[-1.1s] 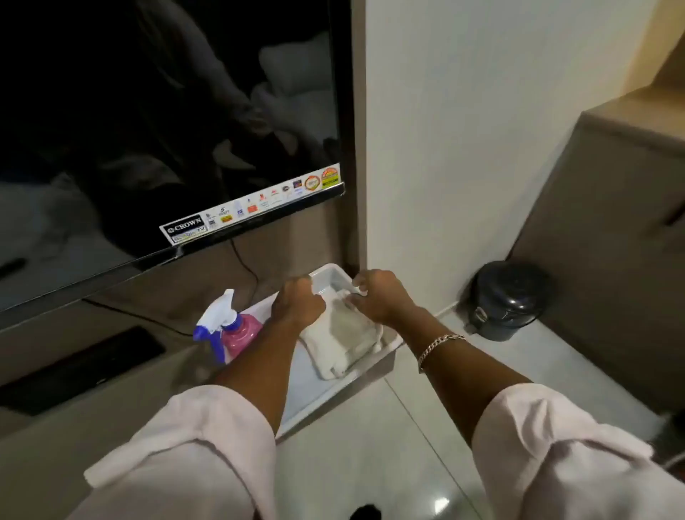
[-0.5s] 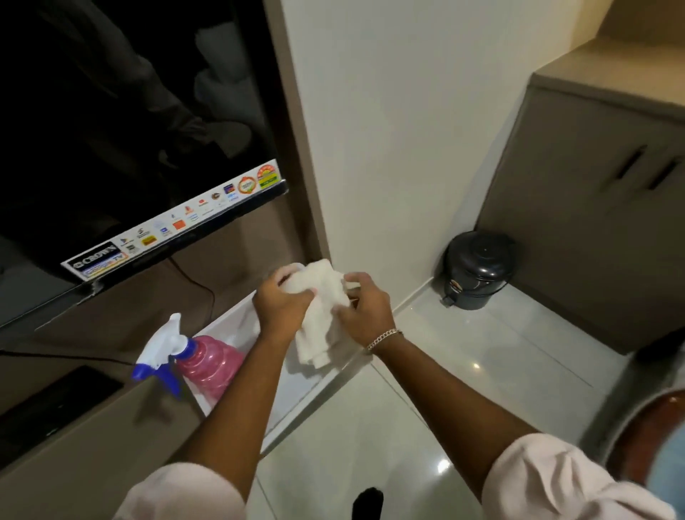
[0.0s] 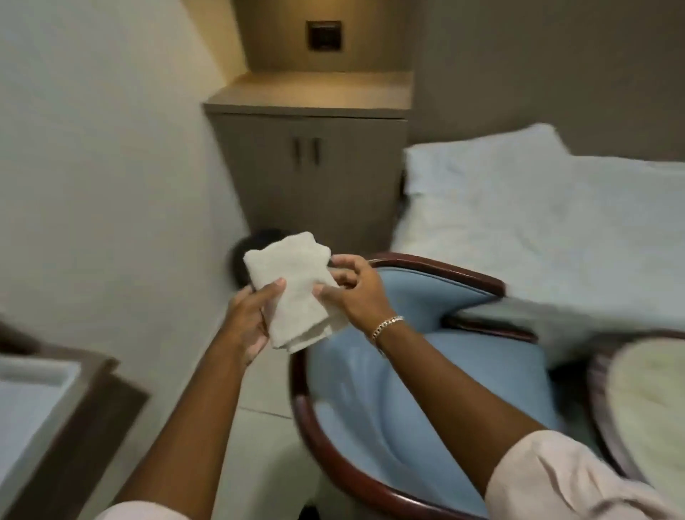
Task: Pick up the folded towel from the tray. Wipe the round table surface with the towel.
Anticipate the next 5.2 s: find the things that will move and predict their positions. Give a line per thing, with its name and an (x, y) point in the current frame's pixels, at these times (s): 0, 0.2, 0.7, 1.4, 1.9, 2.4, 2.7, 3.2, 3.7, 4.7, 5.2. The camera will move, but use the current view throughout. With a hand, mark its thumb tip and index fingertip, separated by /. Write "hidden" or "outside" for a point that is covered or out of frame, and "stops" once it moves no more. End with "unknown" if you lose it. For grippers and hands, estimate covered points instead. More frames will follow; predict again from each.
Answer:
folded white towel: (294, 292) (438, 306) outside (651, 358) (645, 374) (635, 384) (623, 408) (679, 488) (671, 460) outside (656, 352)
left hand: (285, 284)/(287, 277) (426, 300)/(424, 287) (671, 382)/(645, 371) outside/(633, 420) outside/(633, 422) (681, 423)/(641, 399) (637, 401)/(605, 382) (684, 476)/(643, 443) (623, 398)/(590, 382) (650, 419)/(621, 385) (651, 421)/(628, 389)
right hand: (313, 292)/(330, 265) (449, 308)/(460, 295) outside (626, 377)/(614, 351) (629, 393)/(612, 367) (648, 377)/(629, 359) (654, 389)/(642, 368) (652, 399)/(647, 373) (654, 462)/(632, 434) outside (630, 355)/(633, 334)

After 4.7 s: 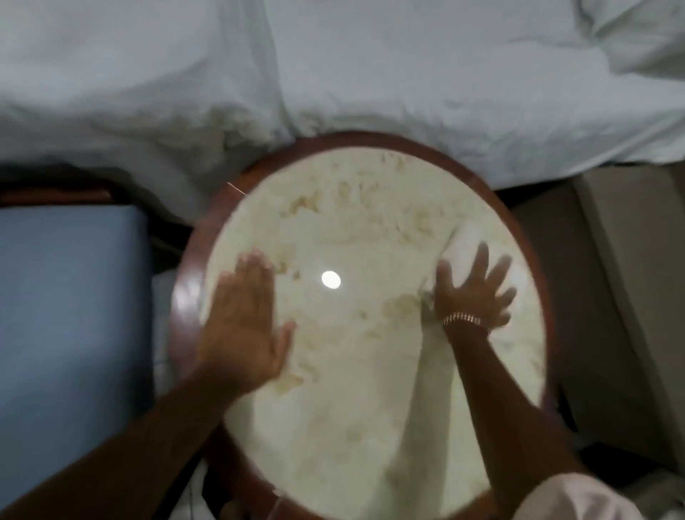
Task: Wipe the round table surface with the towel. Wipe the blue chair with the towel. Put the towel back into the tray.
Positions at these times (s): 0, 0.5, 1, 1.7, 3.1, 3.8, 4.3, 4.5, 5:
folded white towel: (473, 273) (324, 194) (56, 350) outside hidden outside hidden hidden hidden
left hand: (287, 320)/(261, 268) (284, 326)/(265, 275) outside outside unknown
right hand: (445, 261)/(485, 246) (290, 206)/(303, 164) (6, 377)/(21, 323) outside unknown

